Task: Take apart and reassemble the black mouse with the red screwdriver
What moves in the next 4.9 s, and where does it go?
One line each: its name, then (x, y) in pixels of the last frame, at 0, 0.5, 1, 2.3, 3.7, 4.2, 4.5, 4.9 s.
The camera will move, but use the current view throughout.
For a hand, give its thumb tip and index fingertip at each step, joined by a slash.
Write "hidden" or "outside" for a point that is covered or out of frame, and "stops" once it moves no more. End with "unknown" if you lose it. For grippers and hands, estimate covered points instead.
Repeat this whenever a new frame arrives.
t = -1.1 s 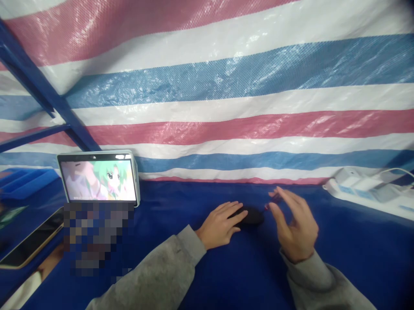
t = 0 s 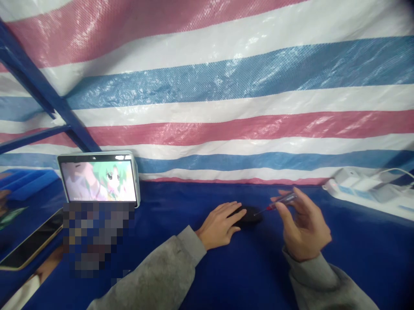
red screwdriver with clear handle: (276, 204) (252, 220) (244, 236) (241, 238) stops
black mouse top shell: hidden (239, 205) (236, 204) (243, 213) (239, 197) (239, 196) (238, 195) (237, 192)
black mouse base: (248, 216) (241, 212) (237, 212) (243, 222) stops
left hand: (239, 227)/(248, 212) (238, 216)/(238, 200) (231, 206)/(233, 197) (239, 226)/(237, 200) (224, 201)/(226, 197) (231, 216)/(238, 211) (233, 215)/(239, 209) (237, 212)/(240, 207)
right hand: (277, 205)/(294, 189) (256, 217)/(261, 212) (251, 236)/(252, 233) (246, 223)/(244, 206) (252, 209)/(246, 199) (253, 208)/(248, 198) (253, 210)/(246, 202) (246, 219)/(243, 205)

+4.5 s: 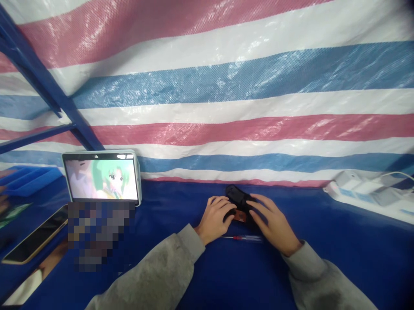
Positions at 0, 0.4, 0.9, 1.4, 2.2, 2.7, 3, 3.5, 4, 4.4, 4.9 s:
green and brown circuit board: (239, 215) (243, 211) (246, 208) (248, 205) (247, 205) (250, 205) (249, 207) (248, 209) stops
left hand: (233, 215)/(239, 210) (237, 212)/(240, 207) (241, 213)/(244, 207) (239, 211)/(242, 199) (238, 211)/(241, 198) (240, 213)/(243, 202) (242, 214)/(243, 199) (242, 214)/(242, 202) stops
right hand: (253, 211)/(246, 202) (246, 219)/(243, 206) (253, 216)/(251, 202) (256, 212)/(255, 196) (255, 215)/(253, 201) (260, 211)/(259, 215) (260, 212)/(259, 221) (257, 213)/(255, 217) (255, 212)/(259, 223) stops

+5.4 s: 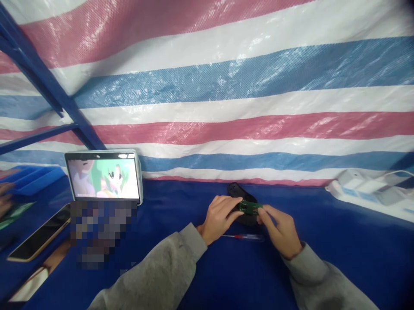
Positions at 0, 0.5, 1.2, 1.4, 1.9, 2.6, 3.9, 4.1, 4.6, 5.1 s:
black mouse top shell: (239, 192) (239, 192) (239, 192) (239, 192) (239, 192) (241, 195) (247, 204) (245, 207) (247, 212) (245, 214)
green and brown circuit board: (248, 208) (248, 205) (249, 208) (248, 208) (242, 214) (241, 215) (248, 216) hidden hidden hidden
left hand: (243, 214)/(243, 200) (242, 212)/(242, 198) (244, 214)/(244, 201) (241, 211)/(243, 202) (238, 215)/(239, 209) (236, 215)/(237, 210) (242, 213)/(239, 191) (245, 218)/(241, 194) (242, 229)/(244, 196) (242, 226)/(243, 196)
right hand: (260, 210)/(258, 220) (256, 212)/(255, 198) (257, 212)/(258, 223) (260, 210)/(255, 214) (264, 206)/(258, 207) (261, 206)/(258, 202) (267, 201)/(264, 200) (252, 217)/(252, 195) (250, 220)/(247, 202) (247, 221)/(241, 204)

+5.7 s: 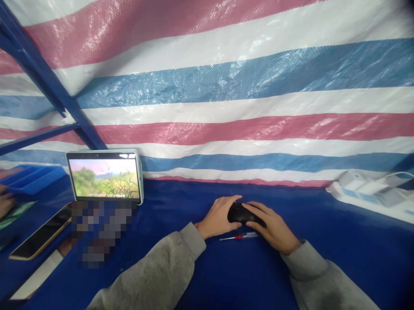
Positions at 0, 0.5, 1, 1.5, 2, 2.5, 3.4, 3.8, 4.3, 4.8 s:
red screwdriver with clear handle: (242, 237) (242, 237) (242, 237) (242, 237) (242, 237) (242, 237) (248, 223) (255, 203) stops
black mouse base: (246, 222) (246, 222) (245, 222) (245, 222) (247, 219) (246, 211) (237, 210) stops
left hand: (241, 225)/(243, 197) (241, 226)/(243, 198) (241, 226)/(243, 199) (241, 226)/(243, 198) (240, 221)/(240, 197) (245, 220)/(248, 206) (222, 190)/(231, 197) (233, 201)/(236, 200) (235, 201)/(234, 202) (236, 202)/(235, 204)
right hand: (248, 221)/(242, 205) (249, 221)/(243, 205) (249, 220)/(242, 206) (249, 220)/(242, 205) (251, 219)/(246, 202) (251, 211)/(249, 204) (255, 221)/(254, 221) (269, 207)/(267, 204) stops

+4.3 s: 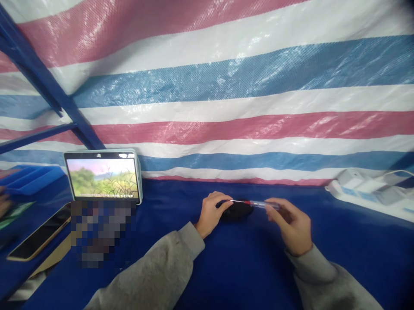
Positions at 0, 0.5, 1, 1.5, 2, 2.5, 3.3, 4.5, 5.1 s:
red screwdriver with clear handle: (255, 203) (256, 203) (257, 204) (275, 201) (275, 204) (274, 205) (271, 205) (261, 210) (280, 196)
left hand: (233, 200)/(233, 201) (235, 201)/(234, 203) (237, 206)/(236, 206) (243, 215)/(241, 206) (241, 217)/(248, 209) (241, 218)/(249, 210) (242, 219)/(248, 207) (240, 213)/(243, 214) (243, 217)/(246, 206)
right hand: (267, 207)/(266, 203) (268, 208)/(267, 202) (267, 206)/(267, 202) (284, 204)/(287, 197) (282, 205)/(284, 196) (278, 205)/(279, 197) (278, 206)/(280, 197) (270, 212)/(269, 205) (290, 193)/(290, 186)

